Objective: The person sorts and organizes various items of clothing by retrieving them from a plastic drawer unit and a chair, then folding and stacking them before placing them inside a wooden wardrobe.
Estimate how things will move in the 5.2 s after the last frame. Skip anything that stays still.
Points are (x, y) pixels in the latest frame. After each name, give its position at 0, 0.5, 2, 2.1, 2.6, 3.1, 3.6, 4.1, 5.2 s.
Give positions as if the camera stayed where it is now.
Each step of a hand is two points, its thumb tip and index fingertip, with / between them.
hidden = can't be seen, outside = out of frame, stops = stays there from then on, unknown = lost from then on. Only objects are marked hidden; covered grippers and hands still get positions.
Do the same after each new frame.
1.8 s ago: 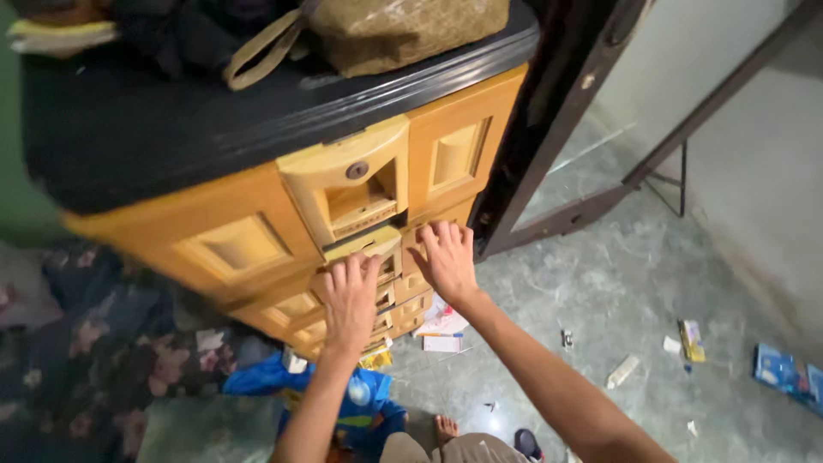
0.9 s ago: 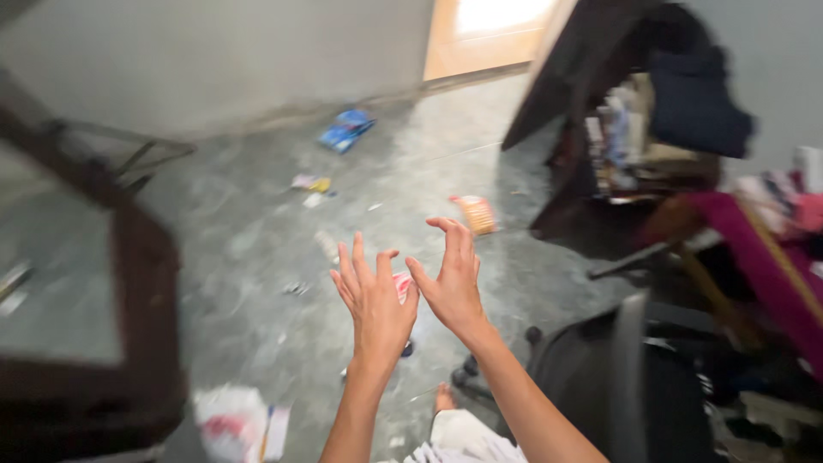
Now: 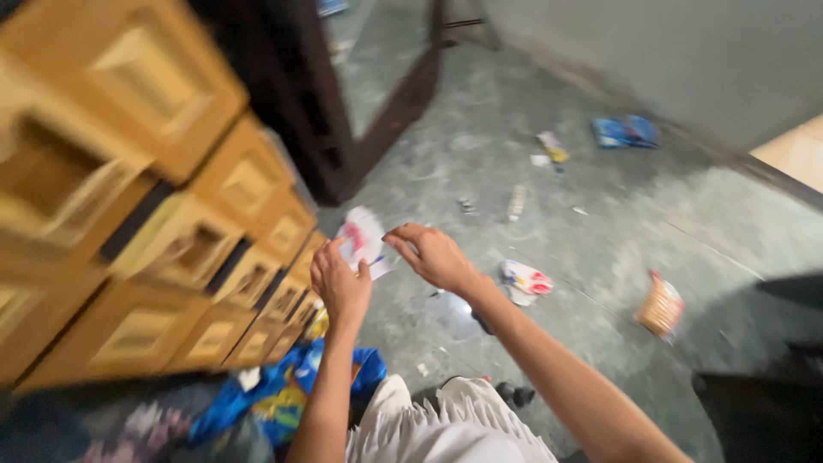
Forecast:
orange plastic drawer: (252, 279) (265, 285) (315, 323) (328, 333) (337, 325) (337, 325) hidden hidden hidden
left hand: (364, 262)/(341, 239) (254, 321)/(227, 311) (315, 359)/(308, 349) (331, 374)/(326, 361) (340, 309)/(327, 295) (546, 236)/(530, 182) outside outside outside
right hand: (393, 243)/(389, 238) (294, 287)/(276, 280) (339, 320)/(346, 293) (371, 328)/(373, 303) (341, 301)/(339, 285) (537, 238)/(570, 195) outside outside outside

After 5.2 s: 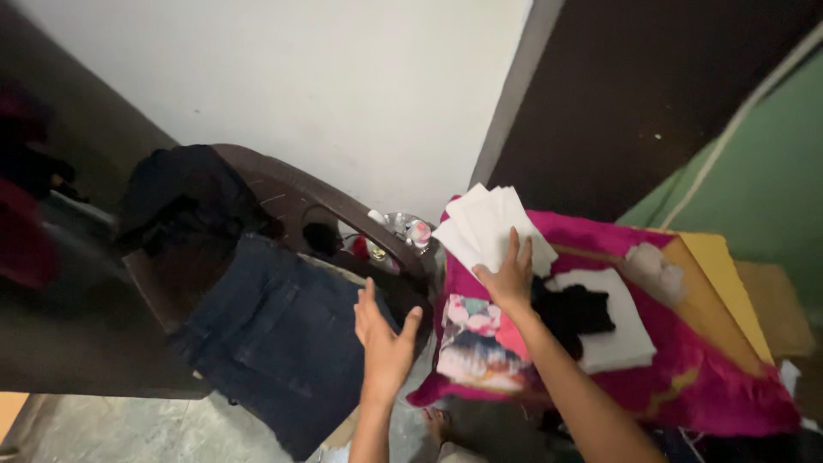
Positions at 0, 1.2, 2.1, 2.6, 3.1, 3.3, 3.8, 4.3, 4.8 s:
stack of folded cream cloths: (492, 231) (556, 203) (547, 166) (426, 273) (424, 287) (428, 285) (448, 279) (477, 272) (473, 278)
folded pale white cloth: hidden (487, 246) (498, 206) hidden hidden hidden hidden hidden hidden
stack of folded white garments: (615, 322) (615, 322) (615, 322) (615, 322) (615, 322) (615, 322) (615, 322) (615, 312) (596, 191)
small black garment: (574, 313) (574, 313) (574, 313) (574, 313) (571, 313) (556, 311) (567, 300) stops
left hand: (418, 311)/(367, 280) (484, 261)/(460, 273) (489, 207)/(492, 198) (396, 280)/(422, 268) (391, 293)/(411, 279) (397, 289)/(419, 276) (420, 279)/(435, 265) (444, 266)/(467, 260) (467, 261)/(492, 261)
right hand: (473, 266)/(516, 225) (562, 200)/(579, 188) (563, 197)/(595, 160) (475, 271)/(462, 248) (565, 324)/(581, 287) (558, 307)/(563, 295) (654, 288)/(675, 292) (619, 309)/(618, 312) (585, 252)/(599, 203)

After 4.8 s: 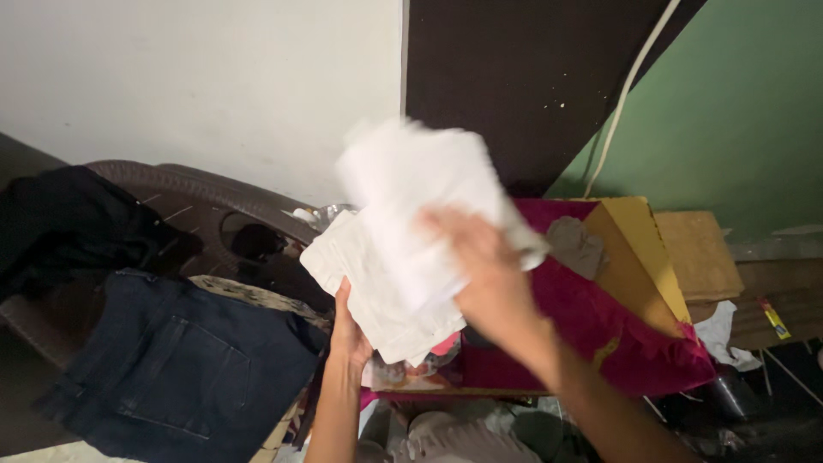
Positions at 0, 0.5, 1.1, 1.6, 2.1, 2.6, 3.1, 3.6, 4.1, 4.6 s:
stack of folded white garments: (431, 206) (368, 282) (313, 279) (310, 297) outside outside outside hidden hidden hidden
small taupe cloth: (575, 246) (575, 246) (568, 237) (517, 190) outside outside hidden outside hidden hidden
left hand: (344, 278)/(381, 271) (332, 302)/(360, 295) (283, 307)/(306, 297) (274, 333)/(294, 318) outside outside outside outside unknown
right hand: (438, 269)/(432, 221) (515, 218)/(529, 196) (560, 261)/(574, 236) (526, 188)/(538, 176) outside unknown

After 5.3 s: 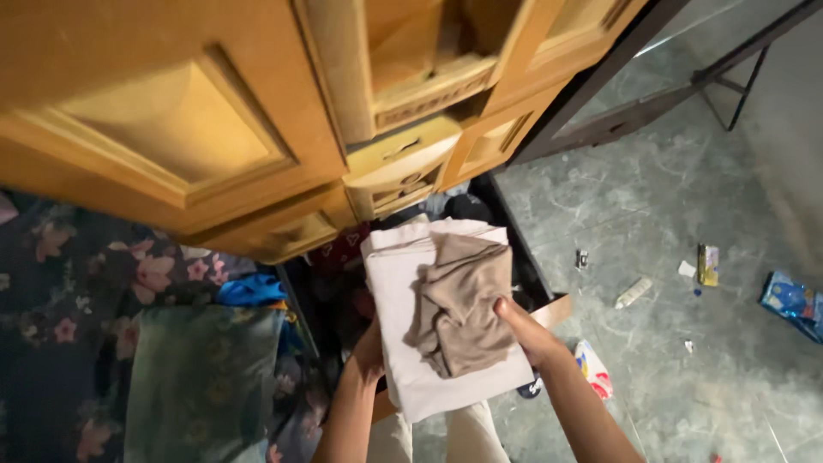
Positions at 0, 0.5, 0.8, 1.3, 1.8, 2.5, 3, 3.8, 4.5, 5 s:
stack of folded cream cloths: hidden hidden hidden hidden hidden hidden hidden hidden (610, 274) (688, 292)
folded pale white cloth: hidden hidden (446, 199) (454, 199) (449, 208) (455, 217) (439, 235) (461, 221) (529, 258) (620, 258)
stack of folded white garments: (437, 319) (481, 267) (471, 272) (468, 277) (450, 285) (420, 285) (397, 288) (419, 290) (754, 320) outside
small taupe cloth: (463, 304) (502, 253) (487, 260) (476, 268) (448, 280) (408, 290) (380, 268) (403, 294) (817, 380) outside
rolled pink garment: (375, 301) (375, 301) (375, 301) (383, 307) (380, 290) hidden hidden hidden (470, 245) (504, 242)
rolled dark grey garment: (332, 286) (332, 286) (332, 286) (337, 288) (340, 284) (334, 286) (329, 288) (331, 286) (442, 210) (469, 204)
rolled light grey garment: (367, 344) (367, 344) (367, 344) (380, 348) (386, 349) (382, 359) (375, 367) (374, 366) (465, 315) (495, 291)
left hand: (394, 294)/(422, 295) (435, 258)/(461, 262) (422, 268)/(402, 256) (398, 333)/(360, 285) (391, 308)/(362, 285) (384, 304)/(359, 283) (377, 305)/(352, 294) (355, 292)/(333, 306) (491, 268)/(459, 231) (525, 264)/(502, 232)
right hand: (500, 301)/(483, 296) (514, 252)/(522, 238) (503, 258)/(514, 246) (487, 271)/(505, 234) (458, 292)/(496, 246) (419, 302)/(469, 255) (388, 308)/(439, 275) (427, 303)/(441, 273) (708, 322)/(688, 288) (730, 326)/(713, 299)

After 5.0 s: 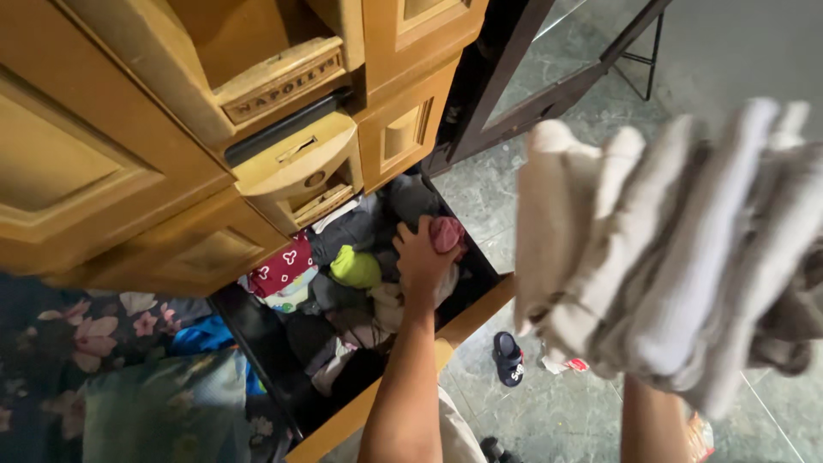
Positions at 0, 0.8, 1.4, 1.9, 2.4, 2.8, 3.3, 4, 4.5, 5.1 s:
stack of folded cream cloths: (611, 244) (531, 277) (503, 264) (446, 235) (447, 223) (443, 239) (447, 236) (453, 233) (454, 238) (450, 263)
folded pale white cloth: (547, 225) (462, 259) (446, 255) (422, 222) (428, 247) (428, 251) (424, 256) (427, 252) (428, 258) (398, 240)
stack of folded white garments: (727, 257) (630, 274) (594, 253) (520, 219) (516, 208) (514, 221) (517, 222) (522, 220) (522, 222) (526, 247)
small taupe cloth: (791, 309) (685, 299) (644, 269) (572, 230) (567, 214) (567, 228) (573, 227) (573, 228) (573, 231) (595, 252)
rolled pink garment: (446, 234) (403, 258) stops
rolled light grey garment: (444, 283) (419, 298) (419, 298) hidden hidden hidden hidden hidden hidden hidden
rolled cream garment: (386, 306) (386, 306) (386, 306) (386, 306) (391, 242) (400, 217) (367, 203) stops
small light pink garment: hidden hidden hidden hidden hidden (324, 326) (324, 326) (331, 332) (355, 220) (354, 229)
left hand: (461, 249)/(434, 222) (351, 348)/(313, 315) (337, 364)/(328, 320) (335, 365)/(323, 328) (395, 246)/(353, 203) (414, 218)/(388, 181) (356, 348)/(320, 302) (372, 368)/(338, 332) (383, 272)/(356, 236) (370, 262)/(369, 238)
right hand: (651, 267)/(633, 247) (573, 300)/(563, 291) (542, 287)/(530, 281) (518, 284)/(511, 297) (516, 292)/(501, 306) (534, 289)/(532, 308) (541, 291)/(542, 310) (533, 251)/(515, 229) (525, 239)/(511, 220) (514, 246)/(501, 224)

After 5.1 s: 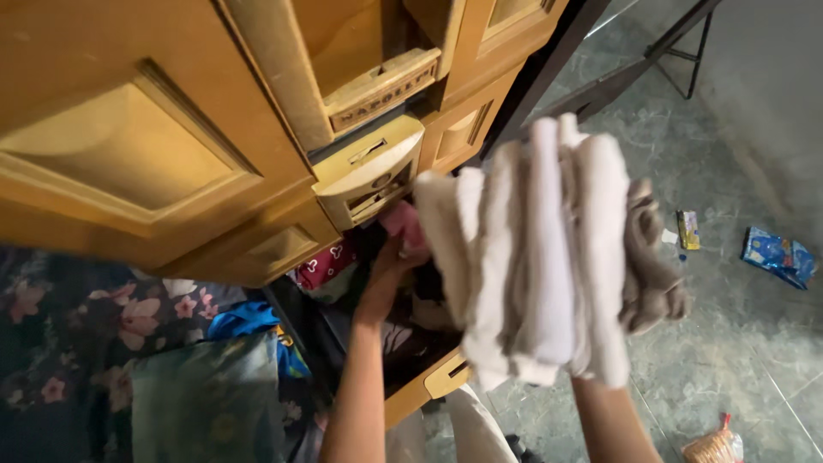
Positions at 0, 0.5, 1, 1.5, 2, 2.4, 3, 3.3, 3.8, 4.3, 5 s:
stack of folded cream cloths: (495, 264) hidden hidden hidden (356, 322) (451, 277) (444, 288) (476, 287) hidden hidden hidden
folded pale white cloth: (444, 238) hidden hidden hidden hidden (419, 268) (417, 267) (447, 258) hidden hidden hidden
stack of folded white garments: (576, 251) (418, 308) (424, 346) (406, 338) (421, 327) (514, 282) (507, 288) (547, 293) (428, 355) (363, 340) (367, 338)
small taupe cloth: (651, 260) (468, 289) (488, 337) (462, 313) (479, 311) (571, 275) (561, 282) (604, 296) (489, 337) (373, 333) (380, 341)
small light pink garment: (404, 226) (361, 285) (328, 331) (328, 331) (328, 331) (328, 331) (337, 338) (350, 248) (355, 264) stops
mauve brown garment: (405, 341) hidden hidden hidden hidden (374, 329) (371, 333) (362, 235) stops
left hand: (417, 259)/(415, 235) (382, 288)/(403, 292) (376, 295)/(398, 294) (374, 324)/(397, 316) (346, 302)/(363, 289) (393, 320)/(368, 307) (394, 320)/(367, 299) (414, 253)/(370, 216) (404, 230)/(396, 210) (374, 309)/(324, 277) (357, 324)/(346, 296)
right hand: (564, 249)/(549, 226) (467, 300)/(454, 280) (490, 328)/(473, 313) (467, 318)/(452, 298) (455, 318)/(447, 297) (531, 268)/(518, 243) (527, 268)/(517, 242) (557, 275)/(546, 247) (477, 326)/(461, 300) (378, 327)/(377, 313) (377, 339)/(394, 300)

